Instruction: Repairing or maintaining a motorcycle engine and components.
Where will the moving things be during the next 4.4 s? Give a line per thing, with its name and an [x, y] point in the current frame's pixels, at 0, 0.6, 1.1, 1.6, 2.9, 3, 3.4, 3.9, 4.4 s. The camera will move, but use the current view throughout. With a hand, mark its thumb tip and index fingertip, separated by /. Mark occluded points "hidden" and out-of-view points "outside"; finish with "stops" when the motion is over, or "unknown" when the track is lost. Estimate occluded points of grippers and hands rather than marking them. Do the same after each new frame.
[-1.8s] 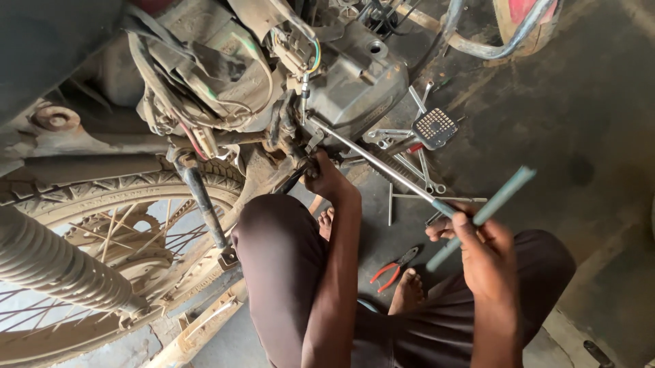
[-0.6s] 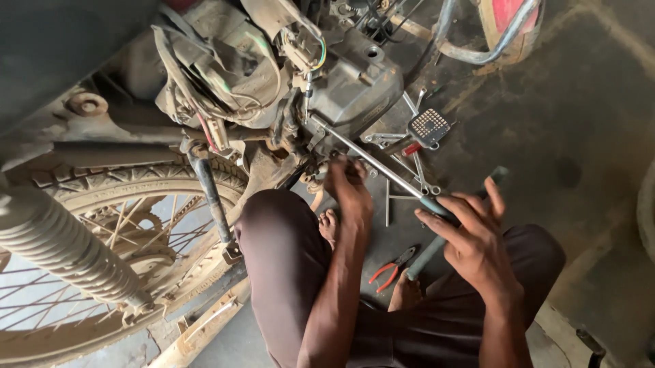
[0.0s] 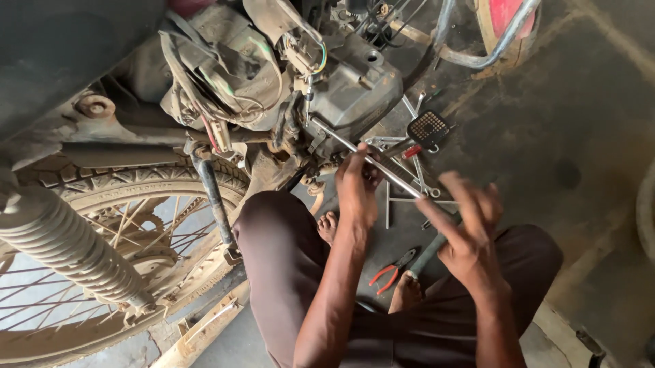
T-handle socket wrench with teal grip: [407, 188] [408, 181] [402, 184] [465, 173] [486, 183] [513, 176] [538, 171] [542, 169] [537, 164]
small metal bolt: hidden hidden hidden [311, 122] [362, 172] [378, 189] [416, 231] [406, 225] [418, 215]
left hand: [355, 147]/[365, 149] [367, 139]/[374, 149] [365, 140]/[381, 153] [314, 114]/[307, 109] [370, 165]/[372, 179] [383, 192]/[387, 208] [415, 220]/[420, 228] [408, 221]/[409, 224] [417, 216]/[411, 217]
right hand: [450, 224]/[415, 208] [529, 238]/[529, 231] [423, 219]/[433, 184] [490, 223]/[490, 210] [518, 231]/[519, 220] [537, 224]/[538, 215] [558, 208]/[558, 203] [562, 201]/[558, 196] [554, 194]/[552, 190]

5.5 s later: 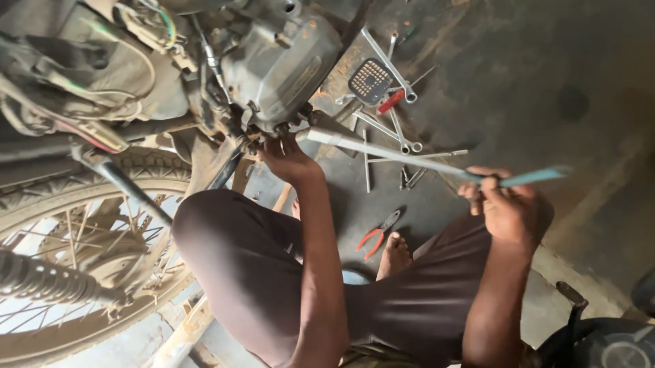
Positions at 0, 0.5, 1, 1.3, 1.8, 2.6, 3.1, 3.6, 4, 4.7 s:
T-handle socket wrench with teal grip: [425, 164] [362, 168] [350, 179] [349, 179] [354, 176] [351, 172] [350, 177] [348, 169] [340, 164] [352, 176]
left hand: [257, 154]/[265, 137] [256, 145]/[266, 128] [292, 133]/[275, 120] [293, 131]/[280, 122] [299, 130]/[291, 122] [298, 130]/[294, 123] [306, 133]/[297, 126] [414, 171]/[416, 174] [320, 168]/[332, 173] [328, 160]/[344, 156]
right hand: [492, 179]/[478, 171] [397, 181]/[390, 171] [381, 201]/[375, 196] [385, 203]/[374, 200] [388, 200]/[379, 201] [383, 191]/[374, 196] [370, 199]/[366, 189] [390, 200]/[389, 186] [383, 201]/[361, 179] [348, 259]/[330, 255]

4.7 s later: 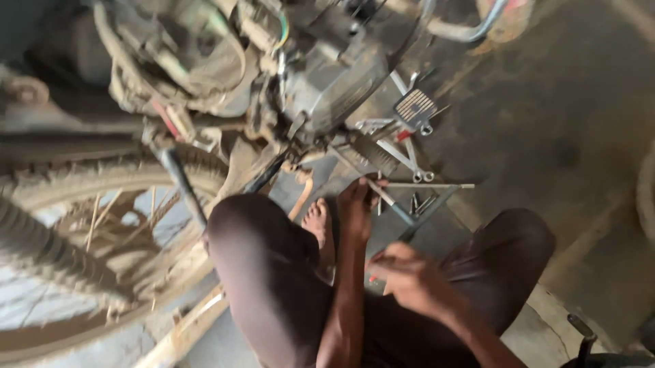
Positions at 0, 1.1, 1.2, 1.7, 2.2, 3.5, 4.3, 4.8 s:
T-handle socket wrench with teal grip: [384, 195] [395, 191] [393, 190] [391, 194] [390, 199] [391, 189] [391, 183] [394, 191]
left hand: [364, 178]/[378, 176] [373, 172]/[384, 165] [375, 173]/[383, 166] [367, 169]/[382, 165] [368, 172]/[380, 167] [339, 139]/[324, 129] [333, 133]/[327, 128] [337, 137]/[333, 132]
right hand: [384, 271]/[369, 266] [437, 235]/[430, 223] [443, 222]/[434, 213] [517, 223]/[512, 219] [431, 235]/[420, 229] [422, 232]/[405, 206] [413, 224]/[418, 226] [417, 222]/[414, 200]

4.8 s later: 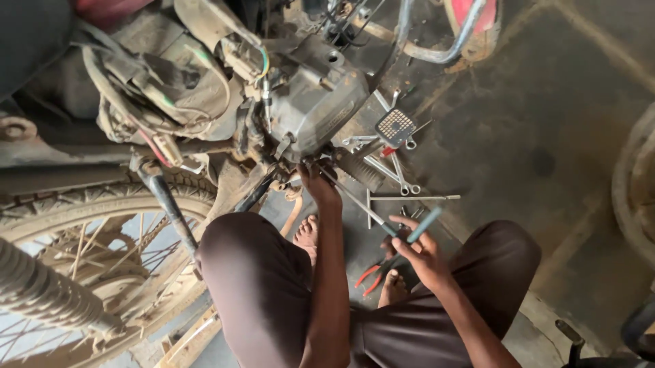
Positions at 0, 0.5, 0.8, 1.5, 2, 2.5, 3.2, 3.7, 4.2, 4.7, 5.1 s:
T-handle socket wrench with teal grip: [370, 213] [377, 213] [419, 199] [397, 184] [390, 186] [386, 182] [388, 184] [385, 185] [388, 186] stops
left hand: [312, 161]/[309, 156] [312, 162]/[308, 158] [311, 163]/[312, 163] [343, 179]/[350, 166] [347, 185]/[353, 182] [388, 227]/[385, 231] [396, 197]/[412, 184] [386, 183]/[408, 183] [397, 191]/[409, 187] [389, 185]/[398, 184] [391, 185]/[398, 185]
right hand: [395, 243]/[391, 220] [412, 246]/[401, 235] [454, 237]/[460, 231] [424, 206]/[424, 198] [414, 203]/[407, 195] [407, 202]/[403, 189] [409, 209]/[409, 193] [442, 203]/[448, 188] [515, 213]/[512, 204] [423, 221]/[422, 205] [425, 221]/[420, 216]

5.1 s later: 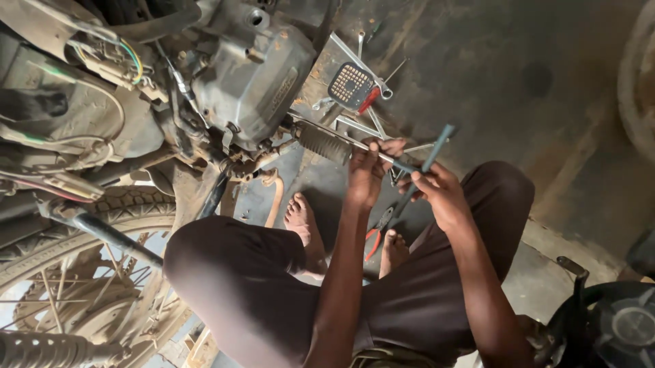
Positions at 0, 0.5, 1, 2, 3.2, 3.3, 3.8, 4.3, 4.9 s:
left hand: [371, 144]/[380, 142] [370, 146]/[379, 145] [364, 143]/[375, 142] [359, 142]/[366, 134] [364, 153]/[356, 132] [363, 152]/[353, 130] [383, 152]/[383, 136] [378, 141]/[392, 130] [387, 144]/[377, 117]
right hand: [414, 176]/[408, 171] [412, 175]/[407, 173] [407, 171]/[401, 168] [394, 173]/[390, 156] [532, 165]/[541, 148] [494, 174]/[498, 158] [422, 187]/[399, 156] [425, 208]/[417, 191] [444, 196]/[441, 189]

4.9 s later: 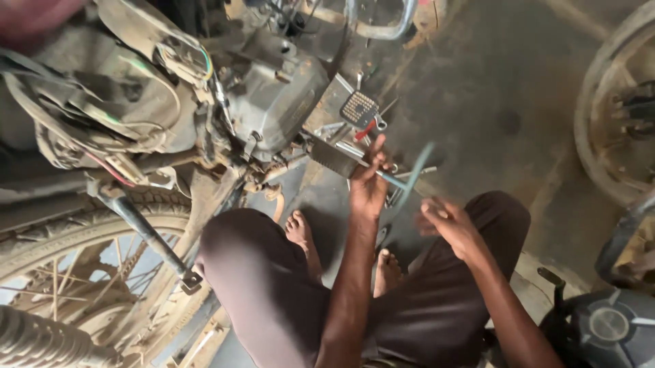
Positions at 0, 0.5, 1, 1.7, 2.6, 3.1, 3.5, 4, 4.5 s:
T-handle socket wrench with teal grip: [368, 167] [367, 167] [366, 170] [365, 181] [347, 196] [341, 192] [357, 199] [373, 205] [381, 203]
left hand: [375, 159]/[365, 136] [373, 161]/[358, 139] [359, 163]/[353, 152] [353, 170]/[347, 160] [338, 185]/[344, 184] [338, 183]/[343, 183] [351, 183]/[361, 184] [370, 186]/[380, 191] [381, 184]/[389, 188]
right hand: [426, 208]/[423, 203] [417, 202]/[421, 185] [467, 151]/[482, 134] [331, 134]/[327, 118] [281, 120]/[298, 90] [303, 118]/[301, 93] [324, 125]/[318, 120] [389, 157]/[392, 159] [386, 157]/[386, 156]

